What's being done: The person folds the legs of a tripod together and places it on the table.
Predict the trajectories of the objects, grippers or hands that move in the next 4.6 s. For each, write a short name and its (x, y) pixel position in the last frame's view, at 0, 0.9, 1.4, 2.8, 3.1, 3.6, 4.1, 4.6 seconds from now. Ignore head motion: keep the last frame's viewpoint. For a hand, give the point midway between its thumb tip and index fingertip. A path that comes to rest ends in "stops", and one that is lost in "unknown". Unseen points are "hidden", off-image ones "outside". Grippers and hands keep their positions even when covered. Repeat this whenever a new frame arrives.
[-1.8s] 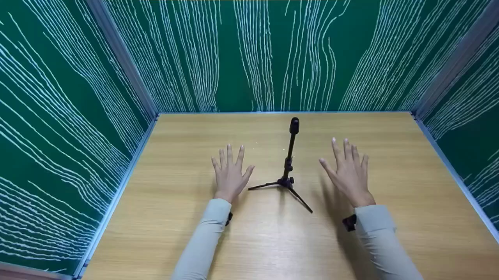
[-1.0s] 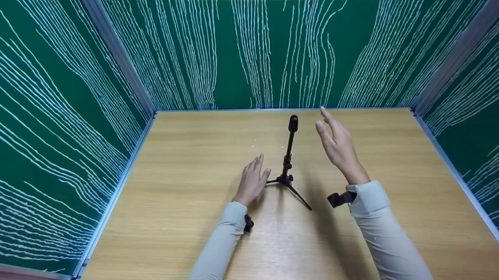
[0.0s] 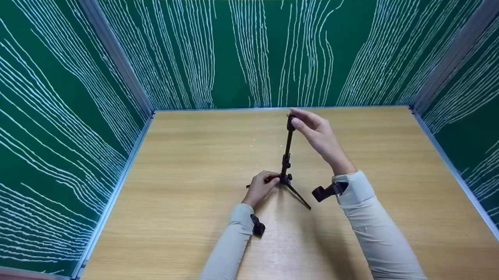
right hand: (302, 114) (298, 119) (297, 119) (297, 119) (298, 119) (297, 121) stops

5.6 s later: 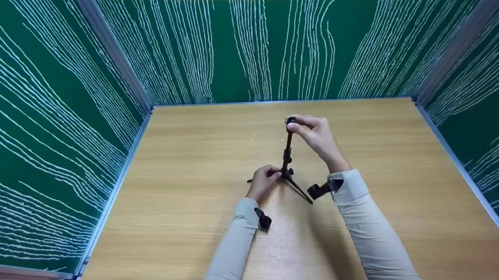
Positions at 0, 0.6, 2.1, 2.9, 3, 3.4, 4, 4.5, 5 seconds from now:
right hand: (297, 121) (298, 121) (297, 125) (295, 133) (295, 134) (295, 137) (294, 140) stops

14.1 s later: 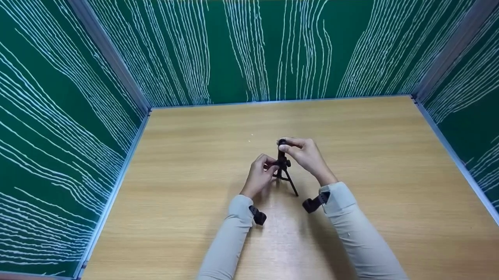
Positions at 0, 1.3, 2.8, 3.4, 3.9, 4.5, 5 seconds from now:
right hand: (290, 142) (291, 140) (293, 138) (300, 157) (296, 173) stops

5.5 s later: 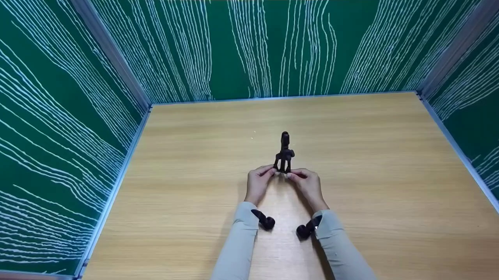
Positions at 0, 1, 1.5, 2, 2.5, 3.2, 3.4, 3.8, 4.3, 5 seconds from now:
left hand: (286, 166) (285, 165) (286, 164) (286, 163) (286, 162) (283, 161) (285, 164) (293, 169) stops
right hand: (298, 172) (297, 174) (296, 176) (295, 176) (294, 177) (301, 169) (304, 166) (305, 162) stops

